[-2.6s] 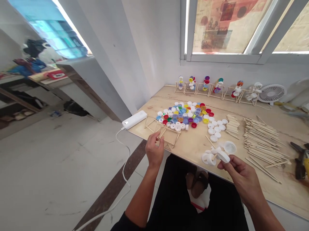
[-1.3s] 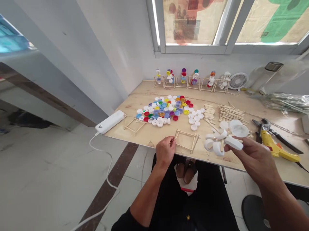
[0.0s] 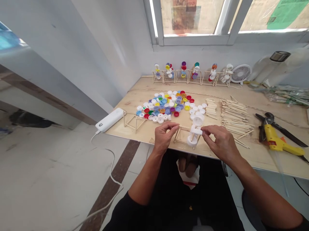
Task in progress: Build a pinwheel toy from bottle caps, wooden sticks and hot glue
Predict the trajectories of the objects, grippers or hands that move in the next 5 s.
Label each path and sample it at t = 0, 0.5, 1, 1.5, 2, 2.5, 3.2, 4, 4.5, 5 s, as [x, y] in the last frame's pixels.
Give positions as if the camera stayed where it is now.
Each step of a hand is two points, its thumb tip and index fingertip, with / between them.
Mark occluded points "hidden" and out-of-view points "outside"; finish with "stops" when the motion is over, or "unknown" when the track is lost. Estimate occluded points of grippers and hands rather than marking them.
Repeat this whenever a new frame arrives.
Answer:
left hand: [179, 127]/[178, 126] [179, 127]/[178, 126] [179, 127]/[178, 126] [179, 127]/[178, 126] [179, 127]/[178, 126] [178, 127]/[177, 123] [196, 140]/[195, 132] [192, 140]/[191, 135] [186, 140]/[182, 131] [176, 130]/[176, 124]

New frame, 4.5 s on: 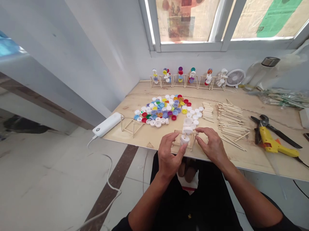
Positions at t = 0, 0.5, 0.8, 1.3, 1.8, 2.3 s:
left hand: [183, 143]/[179, 134] [173, 133]/[173, 127] [175, 135]/[175, 129] [174, 140]/[175, 140] [174, 141]/[175, 142] [172, 140]/[174, 143]
right hand: [198, 136]/[196, 132] [200, 138]/[199, 134] [200, 141]/[199, 135] [195, 146]/[194, 145] stops

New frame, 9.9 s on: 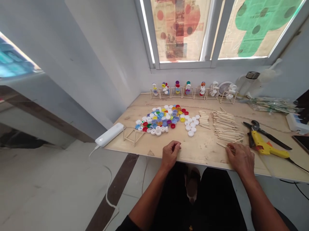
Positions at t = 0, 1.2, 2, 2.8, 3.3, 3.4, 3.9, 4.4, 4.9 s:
single wooden stick: [223, 146] [191, 135] [190, 133] stops
left hand: [179, 145]/[181, 147] [188, 130]/[192, 129] [181, 128]/[187, 125] [160, 138]/[157, 128] [170, 144]/[170, 135] [172, 146]/[173, 137] [173, 137]/[171, 129] [174, 142]/[170, 135] [169, 140]/[165, 137]
right hand: [228, 148]/[229, 145] [195, 136]/[193, 136] stops

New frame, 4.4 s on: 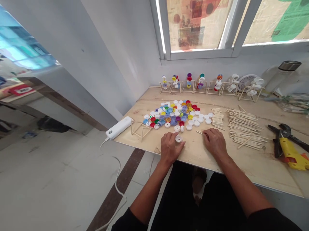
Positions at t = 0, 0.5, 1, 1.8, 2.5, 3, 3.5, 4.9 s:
single wooden stick: [200, 133] [200, 133] [201, 133] [200, 134] [200, 133] [200, 133] [203, 132] [208, 133]
white bottle cap with hole: [179, 139] [179, 139] [180, 136] [182, 132] [191, 134] [195, 138] [195, 139] [172, 127]
left hand: [182, 142]/[179, 134] [177, 140]/[173, 136] [183, 140]/[181, 136] [185, 135]/[183, 131] [193, 137]/[192, 133] [199, 142]/[196, 138] [199, 144]/[196, 140] [172, 128]/[171, 126]
right hand: [205, 134]/[203, 134] [204, 134]/[203, 135] [205, 135]/[203, 135] [205, 135]/[203, 135] [204, 135]/[203, 135] [205, 134]/[203, 134] [208, 132]/[205, 132] [166, 171]/[166, 153]

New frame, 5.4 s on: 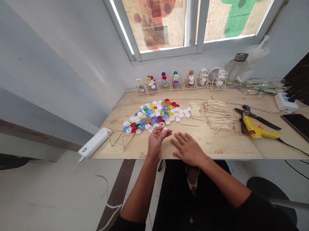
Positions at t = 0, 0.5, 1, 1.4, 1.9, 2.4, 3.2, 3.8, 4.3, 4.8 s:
white bottle cap with hole: [165, 130] [176, 132] [177, 135] [182, 137] stops
left hand: [166, 131]/[164, 129] [180, 133]/[176, 131] [181, 135]/[177, 133] [184, 140]/[183, 136] [184, 140]/[183, 138] [184, 140]/[183, 137] [192, 145]/[191, 140] [194, 177]/[195, 184] unknown
right hand: [174, 153]/[172, 140] [248, 186]/[253, 169] [268, 207]/[260, 199] [273, 162]/[242, 152] [233, 155]/[234, 143] [269, 207]/[263, 200] [266, 156]/[238, 145] [214, 183]/[198, 176] [269, 137]/[267, 132] [258, 133]/[256, 125]

